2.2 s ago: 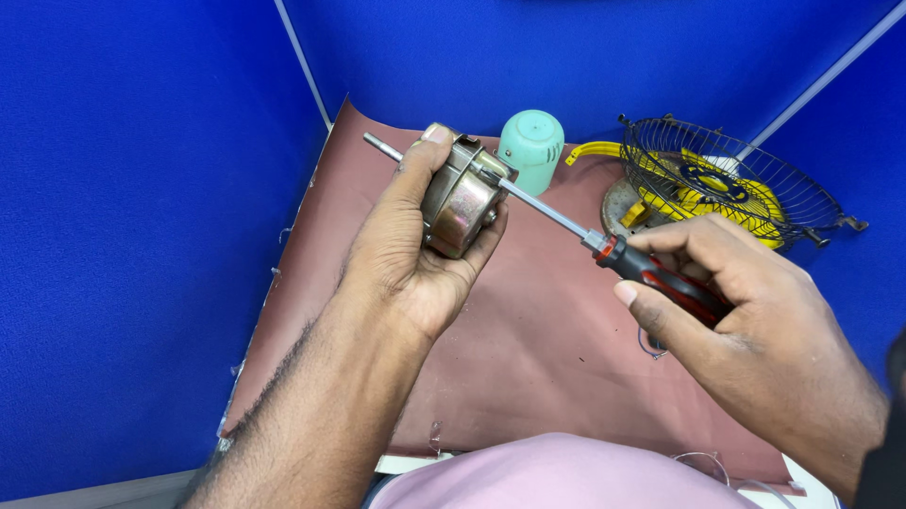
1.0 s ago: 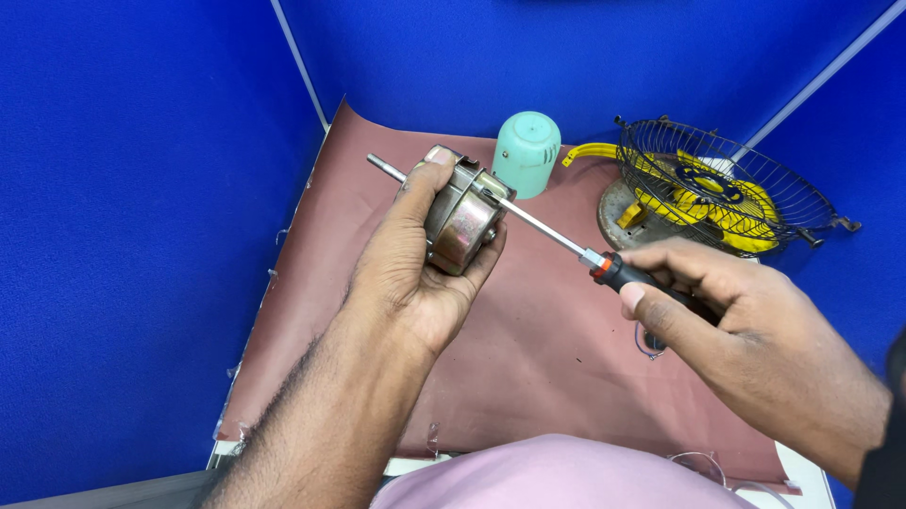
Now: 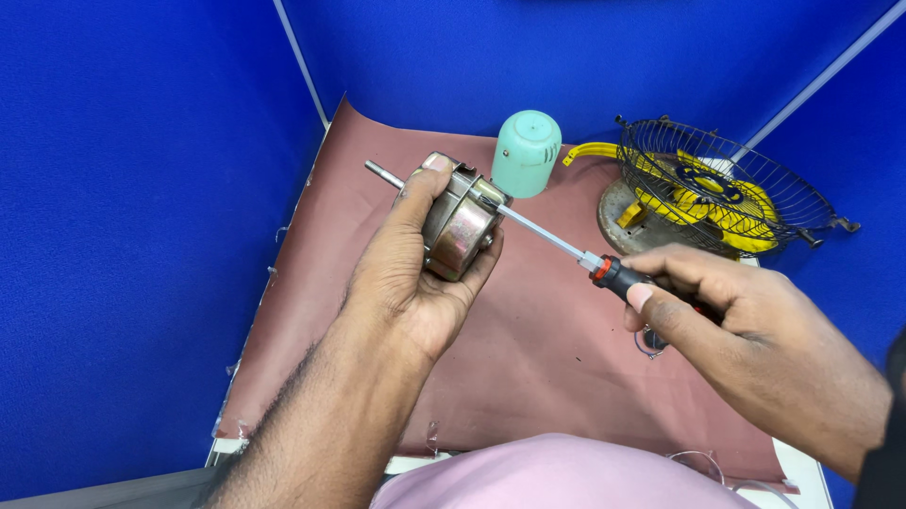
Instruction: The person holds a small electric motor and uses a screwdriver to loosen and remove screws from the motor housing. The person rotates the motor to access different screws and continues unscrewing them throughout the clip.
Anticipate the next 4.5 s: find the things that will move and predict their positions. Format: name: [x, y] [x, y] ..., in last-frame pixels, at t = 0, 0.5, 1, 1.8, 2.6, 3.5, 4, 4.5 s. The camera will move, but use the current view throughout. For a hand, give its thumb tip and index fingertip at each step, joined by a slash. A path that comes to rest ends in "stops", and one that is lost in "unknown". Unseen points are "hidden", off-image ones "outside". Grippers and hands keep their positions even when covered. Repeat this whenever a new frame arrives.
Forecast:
left hand: [435, 160]/[446, 184] [441, 164]/[443, 179] [441, 167]/[446, 185] [434, 173]/[442, 193] stops
right hand: [634, 304]/[624, 291] [638, 300]/[613, 282] [640, 306]/[624, 296] [626, 306]/[628, 259] [635, 304]/[624, 275] [624, 302]/[627, 266] [632, 291]/[622, 268] [644, 300]/[631, 293]

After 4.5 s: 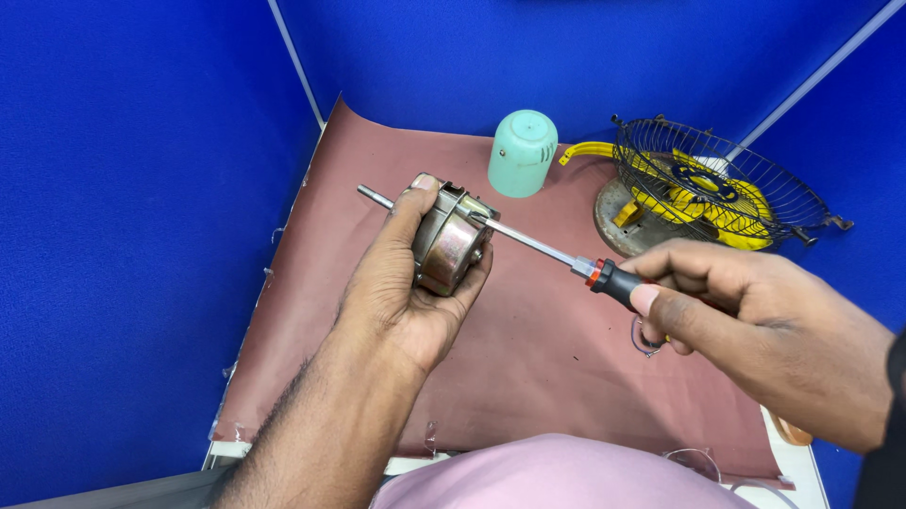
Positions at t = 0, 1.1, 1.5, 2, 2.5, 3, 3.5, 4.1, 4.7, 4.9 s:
right hand: [639, 304]/[627, 296] [641, 299]/[630, 268] [631, 318]/[623, 292] [638, 316]/[629, 298] [639, 308]/[630, 285] [638, 317]/[631, 301] [629, 320]/[630, 291] [626, 329]/[639, 278] [632, 323]/[630, 286] [633, 325]/[626, 295]

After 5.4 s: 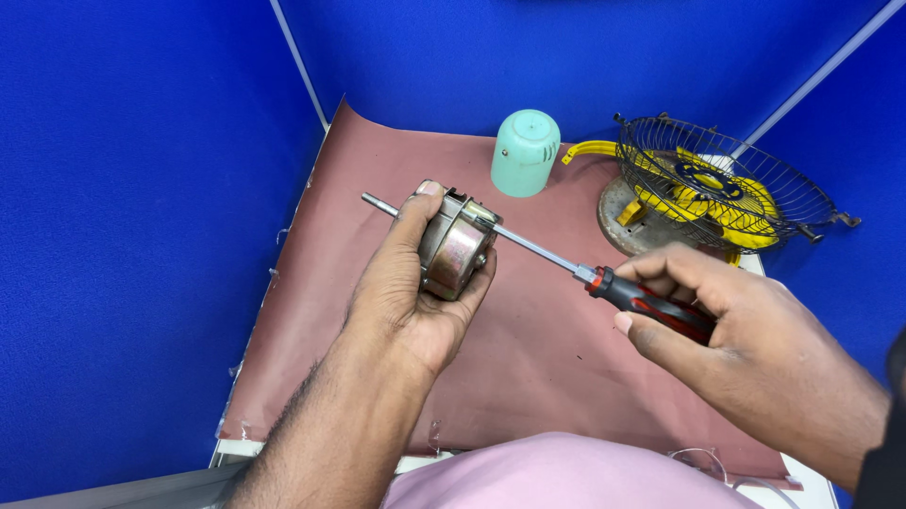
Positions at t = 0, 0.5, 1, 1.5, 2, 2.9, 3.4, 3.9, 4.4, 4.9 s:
small metal electric motor: [454, 243] [458, 240] [498, 193] [504, 152] [508, 152] [515, 163] [536, 152] [467, 245] [476, 253] [471, 256]
black and red screwdriver: [610, 287] [614, 288] [623, 279] [608, 265] [601, 268] [615, 254] [618, 256] [655, 309] [654, 249] [654, 248]
long metal screw: hidden hidden hidden hidden hidden [565, 257] [574, 257] [635, 312] [630, 251] [600, 232]
left hand: [434, 188]/[441, 207] [435, 186]/[443, 203] [513, 148]/[510, 151] [572, 169]/[466, 106] [572, 177]/[471, 109] [579, 216]/[471, 95] [589, 219]/[497, 72] [497, 205]/[491, 222] [498, 211]/[475, 238] [490, 210]/[466, 239]
right hand: [623, 326]/[612, 289] [623, 334]/[628, 309] [607, 228]/[553, 230] [587, 204]/[558, 207] [576, 212]/[550, 211] [587, 203]/[581, 209] [586, 203]/[571, 197] [628, 294]/[618, 285] [634, 234]/[630, 235] [633, 236]/[626, 233]

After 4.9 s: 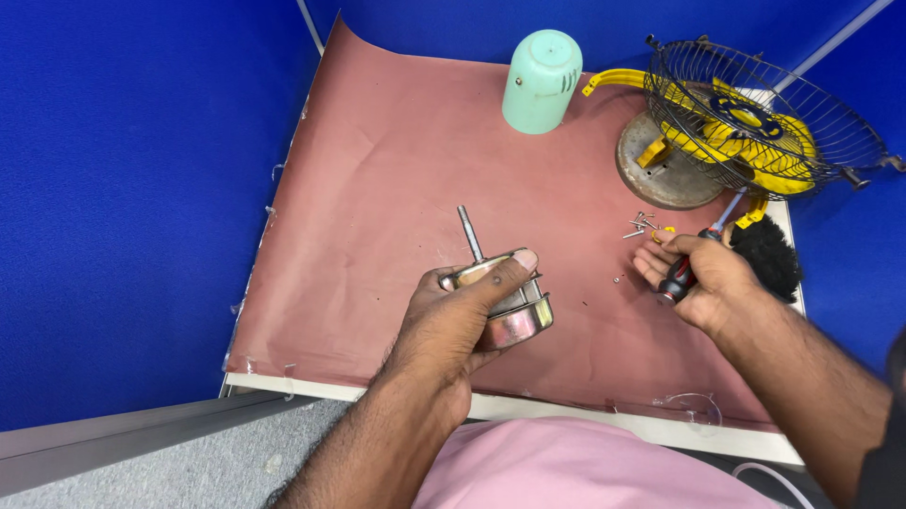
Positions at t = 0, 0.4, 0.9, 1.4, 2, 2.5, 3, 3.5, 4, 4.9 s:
small metal electric motor: [501, 300] [504, 307] [493, 296] [501, 262] [532, 245] [544, 262] [530, 266] [499, 283] [497, 284] [486, 292]
black and red screwdriver: [694, 254] [660, 280] [646, 292] [607, 303] [622, 324] [649, 289] [654, 293] [681, 341] [686, 400] [652, 389]
left hand: [529, 252]/[492, 270] [530, 260]/[492, 276] [498, 241]/[503, 263] [444, 224]/[502, 207] [454, 223]/[537, 200] [487, 217]/[549, 211] [460, 216]/[527, 203] [450, 237]/[481, 215] [450, 231]/[476, 219] [456, 236]/[474, 237]
right hand: [670, 240]/[661, 235] [630, 285]/[617, 276] [612, 302]/[598, 286] [578, 282]/[543, 266] [612, 246]/[533, 239] [550, 319]/[597, 236] [567, 318]/[599, 241] [703, 374]/[646, 284] [750, 404]/[627, 383] [651, 434]/[641, 342]

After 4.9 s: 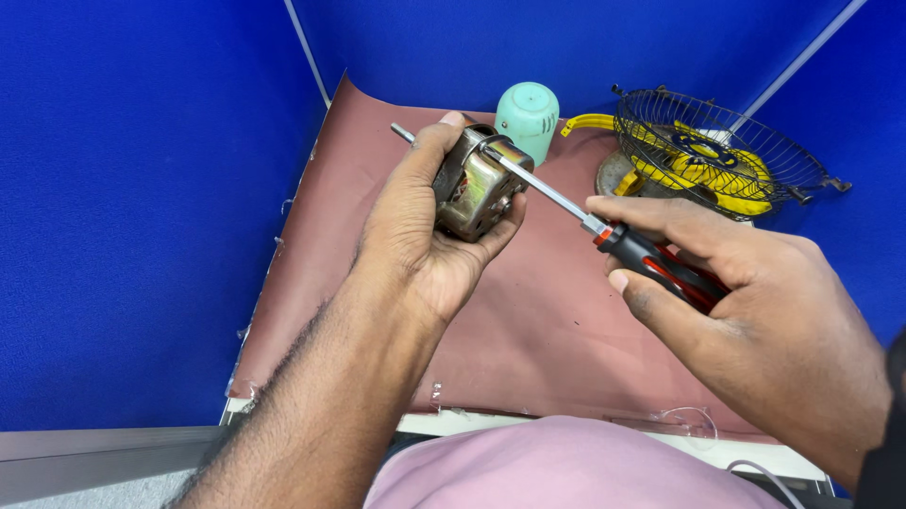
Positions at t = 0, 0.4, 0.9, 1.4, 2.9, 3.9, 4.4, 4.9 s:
black and red screwdriver: [620, 243] [621, 256] [626, 241] [627, 258] [620, 261] [620, 268] [615, 248] [616, 269]
right hand: [621, 284]/[609, 204] [678, 257]/[640, 277] [645, 293]/[652, 236] [684, 253]/[624, 292] [669, 259]/[616, 290] [666, 262]/[613, 297] [630, 297]/[647, 260] [662, 262]/[610, 300]

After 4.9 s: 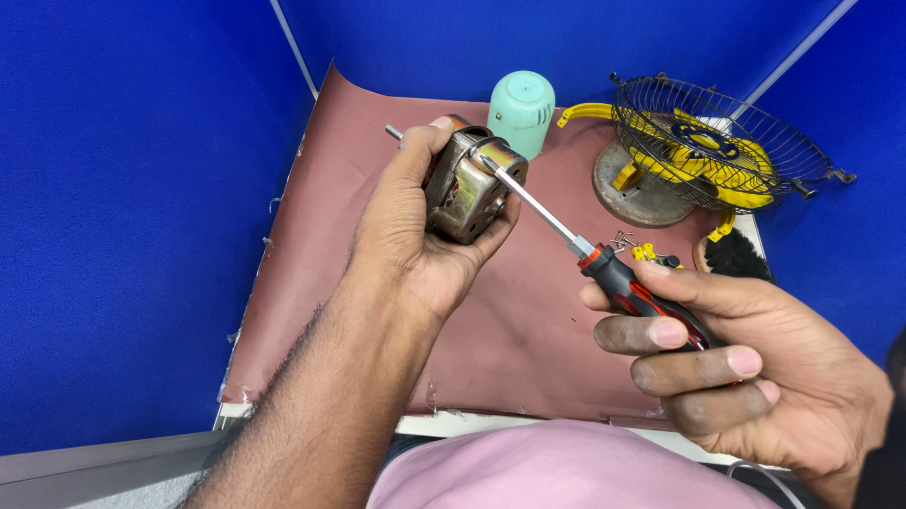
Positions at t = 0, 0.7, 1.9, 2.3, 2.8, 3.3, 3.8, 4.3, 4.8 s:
black and red screwdriver: [609, 271] [608, 262] [607, 267] [605, 254] [602, 269] [605, 253] [604, 271] [606, 253] [609, 275]
right hand: [655, 265]/[602, 303] [642, 263]/[600, 294] [640, 257]/[618, 300] [610, 291]/[621, 265] [648, 259]/[597, 293] [621, 301]/[640, 271] [654, 265]/[603, 302] [623, 297]/[642, 270] [655, 269]/[604, 304]

